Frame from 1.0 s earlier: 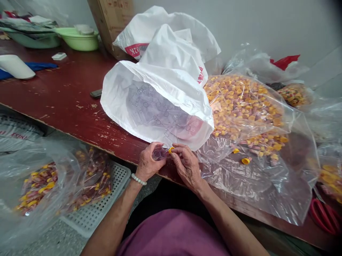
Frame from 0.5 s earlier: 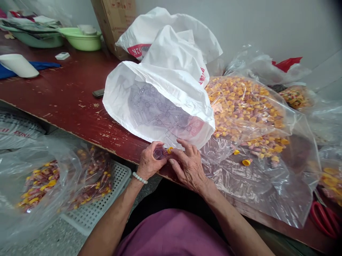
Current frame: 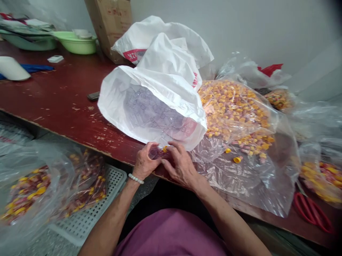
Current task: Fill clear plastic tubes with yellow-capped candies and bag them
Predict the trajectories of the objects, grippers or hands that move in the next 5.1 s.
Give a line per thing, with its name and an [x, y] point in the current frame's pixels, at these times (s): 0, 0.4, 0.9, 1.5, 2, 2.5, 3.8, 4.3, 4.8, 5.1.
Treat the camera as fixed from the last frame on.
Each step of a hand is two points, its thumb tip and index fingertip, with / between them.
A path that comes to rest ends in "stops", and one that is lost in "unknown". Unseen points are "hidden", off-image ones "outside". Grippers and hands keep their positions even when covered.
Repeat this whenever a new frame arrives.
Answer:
yellow-capped candy: [237, 160] [237, 157] [210, 152] [160, 152] [157, 153] [157, 154] [160, 156] stops
yellow-capped candy: [227, 151] [227, 151] [227, 151] [227, 151] [227, 151] [227, 151] [165, 148] [161, 149] stops
right hand: [163, 160]/[163, 150] [233, 155]/[231, 152] [214, 158]/[211, 152] [176, 152]/[169, 148] [164, 161]/[157, 154] [176, 167]/[168, 154] [168, 149]/[166, 141] [175, 160]/[163, 150] [215, 140]/[212, 139] [214, 139]/[213, 140]

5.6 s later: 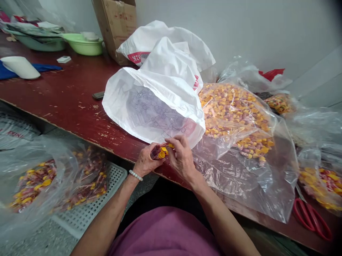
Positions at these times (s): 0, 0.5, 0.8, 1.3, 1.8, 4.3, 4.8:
bunch of clear plastic tubes: [159, 152] [156, 150] [159, 151] [159, 151] [159, 152] [11, 188] [8, 189]
left hand: [165, 158]/[163, 147] [163, 156]/[160, 149] [164, 157]/[161, 149] [164, 158]/[160, 148] [164, 158]/[161, 149] [50, 173]/[33, 183] [38, 182]/[23, 185]
right hand: [171, 148]/[165, 141] [157, 154]/[155, 147] [213, 162]/[210, 153] [199, 141]/[199, 136] [203, 166]/[202, 159] unknown

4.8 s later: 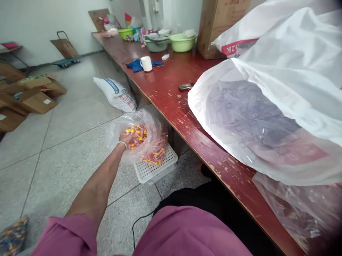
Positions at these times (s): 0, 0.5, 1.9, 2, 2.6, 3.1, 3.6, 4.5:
left hand: [139, 136]/[134, 134] [160, 119]/[159, 114] [234, 136]/[243, 137] [233, 137]/[242, 139] [228, 140]/[236, 139] [228, 136]/[220, 136] [228, 144]/[221, 141] [230, 152]/[230, 135]

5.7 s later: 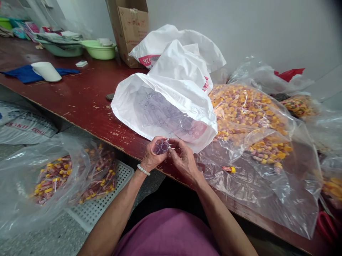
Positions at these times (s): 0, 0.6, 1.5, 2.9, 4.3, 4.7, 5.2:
bunch of clear plastic tubes: [161, 147] [163, 149] [171, 152] [175, 155] [175, 153] stops
yellow-capped candy: [229, 169] [229, 169] [228, 168] [185, 156] [184, 153] stops
left hand: [171, 151]/[166, 140] [174, 152]/[167, 141] [181, 158]/[178, 148] [185, 163]/[180, 151] [186, 162]/[179, 149] stops
right hand: [170, 148]/[168, 141] [189, 146]/[189, 141] [235, 171]/[229, 165] [264, 163]/[255, 155] [262, 147]/[266, 145] [237, 146]/[243, 141] [283, 171]/[274, 163]

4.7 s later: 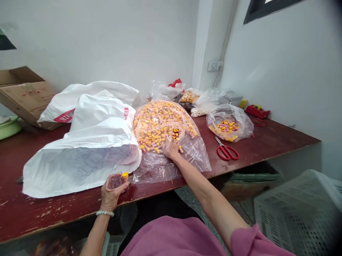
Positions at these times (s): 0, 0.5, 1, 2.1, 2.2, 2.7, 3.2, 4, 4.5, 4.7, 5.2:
bunch of clear plastic tubes: [116, 181] [118, 181] [119, 183] [124, 182] [124, 183] [127, 181] stops
yellow-capped candy: hidden hidden [189, 155] [134, 174] [127, 177] [136, 176] stops
yellow-capped candy: hidden hidden hidden hidden hidden hidden [137, 171] [129, 182] stops
yellow-capped candy: hidden hidden hidden hidden hidden hidden hidden hidden [174, 150] [144, 161] [130, 176]
left hand: [129, 181]/[121, 175] [129, 182]/[121, 176] [131, 182]/[122, 176] [134, 182]/[128, 178] [134, 183]/[128, 178] [135, 184]/[128, 177] [135, 184]/[128, 178] [134, 184]/[128, 177] [135, 184]/[128, 177] [135, 184]/[128, 178] [134, 183]/[127, 180]
right hand: [163, 143]/[166, 137] [191, 141]/[187, 139] [189, 156]/[188, 150] [126, 180]/[124, 177] [133, 174]/[130, 170] [169, 155]/[168, 154] [137, 172]/[134, 169] [162, 157]/[157, 155] [170, 151]/[171, 147] [147, 163]/[143, 158] [129, 172]/[116, 170]

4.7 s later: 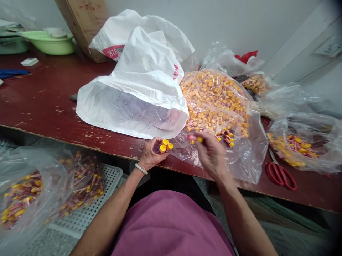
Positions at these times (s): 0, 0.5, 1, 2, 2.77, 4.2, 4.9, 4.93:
yellow-capped candy: [195, 138] [167, 143] [166, 142] hidden hidden hidden hidden hidden
left hand: [168, 153]/[163, 143] [169, 152]/[163, 146] [168, 153]/[163, 145] [166, 150]/[163, 146] [169, 157]/[164, 148] [32, 159]/[15, 160] [145, 117]/[146, 112] [145, 118]/[146, 112]
right hand: [198, 142]/[196, 134] [173, 141]/[162, 132] [217, 145]/[214, 141] [158, 149]/[156, 146] [158, 166]/[162, 137] [159, 127]/[153, 122] [165, 123]/[163, 117] [165, 123]/[163, 118]

